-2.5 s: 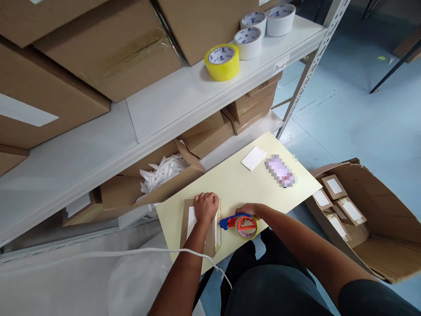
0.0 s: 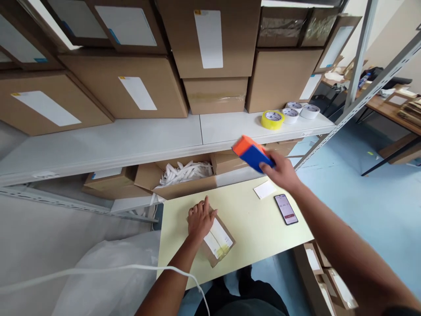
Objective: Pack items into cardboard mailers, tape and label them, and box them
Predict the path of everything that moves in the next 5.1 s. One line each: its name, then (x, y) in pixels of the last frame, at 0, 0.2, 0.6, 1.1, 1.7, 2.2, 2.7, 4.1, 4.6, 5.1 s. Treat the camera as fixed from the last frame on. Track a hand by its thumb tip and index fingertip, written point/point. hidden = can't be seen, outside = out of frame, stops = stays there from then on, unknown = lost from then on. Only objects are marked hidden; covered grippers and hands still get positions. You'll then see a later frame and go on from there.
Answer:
orange and blue tape dispenser: (253, 154) (236, 125) stops
white shipping label: (265, 189) (265, 189) (265, 189) (265, 189) (259, 198) (257, 199) (243, 194) (218, 203) (204, 223) (189, 246)
left hand: (215, 209)/(207, 197) (216, 210)/(208, 198) (200, 223)/(192, 218) (192, 227)/(193, 233) (252, 206)/(255, 205) (258, 203)/(255, 204) (239, 188)/(238, 191) (202, 208)/(208, 206) (182, 230)/(189, 231) (159, 261)/(170, 261)
right hand: (260, 165)/(260, 159) (244, 133)/(242, 129) (245, 138)/(242, 131) (258, 201)/(254, 194) (263, 208)/(259, 202) (269, 205)/(266, 201) (256, 200)/(253, 191) (246, 194)/(242, 198) (233, 216)/(232, 221) (212, 233)/(216, 238)

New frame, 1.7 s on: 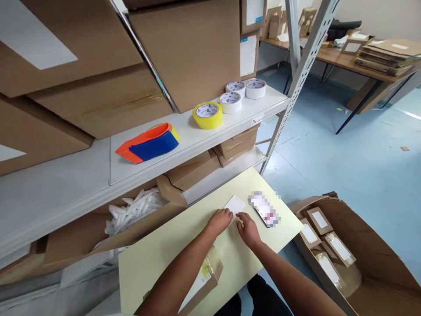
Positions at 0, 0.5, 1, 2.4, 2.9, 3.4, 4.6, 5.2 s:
white shipping label: (234, 207) (232, 209) (216, 208) (137, 284) outside outside outside outside
label backing paper: hidden hidden hidden hidden hidden hidden outside (132, 209)
left hand: (228, 221)/(231, 217) (232, 217)/(229, 219) (207, 206)/(208, 209) (110, 308)/(117, 304) outside outside outside outside
right hand: (238, 222)/(234, 215) (245, 215)/(243, 208) (231, 212)/(226, 202) (204, 226)/(203, 229) outside outside outside (126, 206)/(131, 205)

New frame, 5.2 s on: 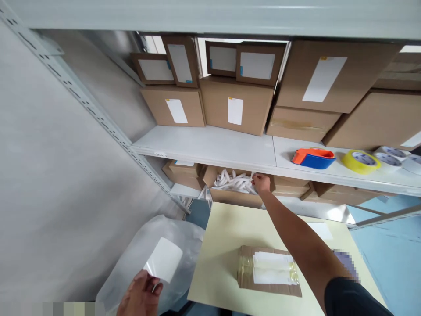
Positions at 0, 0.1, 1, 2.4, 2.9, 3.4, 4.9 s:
small taped cardboard mailer: (270, 270) (270, 270) (270, 270) (270, 270) (270, 270) (270, 270) (263, 262)
white shipping label: (164, 260) (160, 264) (231, 233) (274, 270) (272, 265) (274, 266) (239, 248)
left hand: (148, 269)/(145, 275) (145, 275)/(142, 282) (227, 237)/(228, 239) (263, 263)/(255, 258) (261, 260)/(255, 256) (261, 274)/(263, 258) (257, 261)/(246, 246)
right hand: (253, 176)/(252, 177) (249, 178)/(249, 179) (269, 222)/(262, 224) (291, 272)/(286, 269) (285, 270)/(281, 265) (285, 285)/(278, 262) (281, 269)/(297, 258)

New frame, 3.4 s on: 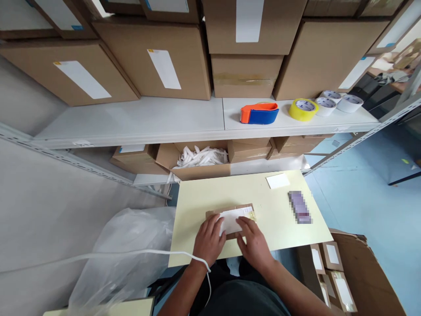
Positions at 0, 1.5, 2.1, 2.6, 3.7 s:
small taped cardboard mailer: (231, 221) (228, 221) (281, 245) outside outside
white shipping label: (232, 221) (225, 214) stops
left hand: (222, 231)/(224, 218) (220, 222)/(213, 213) (267, 238)/(257, 220) outside/(356, 308) outside
right hand: (240, 232)/(234, 218) (243, 221)/(256, 209) (304, 271)/(317, 258) outside outside

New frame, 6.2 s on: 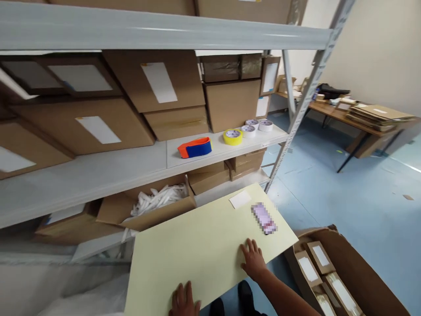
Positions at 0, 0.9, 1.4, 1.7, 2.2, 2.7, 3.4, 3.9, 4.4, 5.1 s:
small pink book: hidden outside outside outside outside hidden outside (204, 258) (198, 261) (195, 266)
left hand: (192, 299)/(190, 282) (201, 308)/(193, 292) outside outside outside unknown
right hand: (246, 265)/(241, 244) (242, 264)/(242, 250) outside outside outside outside unknown

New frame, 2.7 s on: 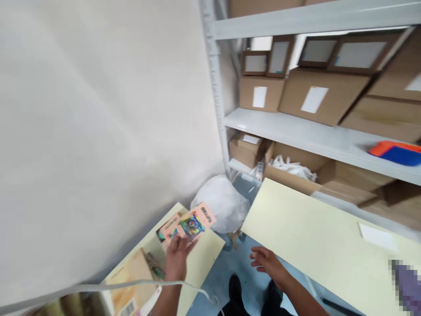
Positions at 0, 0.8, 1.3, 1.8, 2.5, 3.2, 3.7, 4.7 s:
small pink book: (189, 226) (271, 230) (313, 232) (313, 229) (303, 229) (300, 222) (282, 210) (270, 183)
left hand: (186, 233)/(186, 233) (300, 238)/(295, 233) (302, 234)/(304, 229) (303, 225)/(300, 225) (292, 227)/(294, 223) (288, 219)/(285, 218) (279, 223)/(279, 211) (270, 220)/(269, 205)

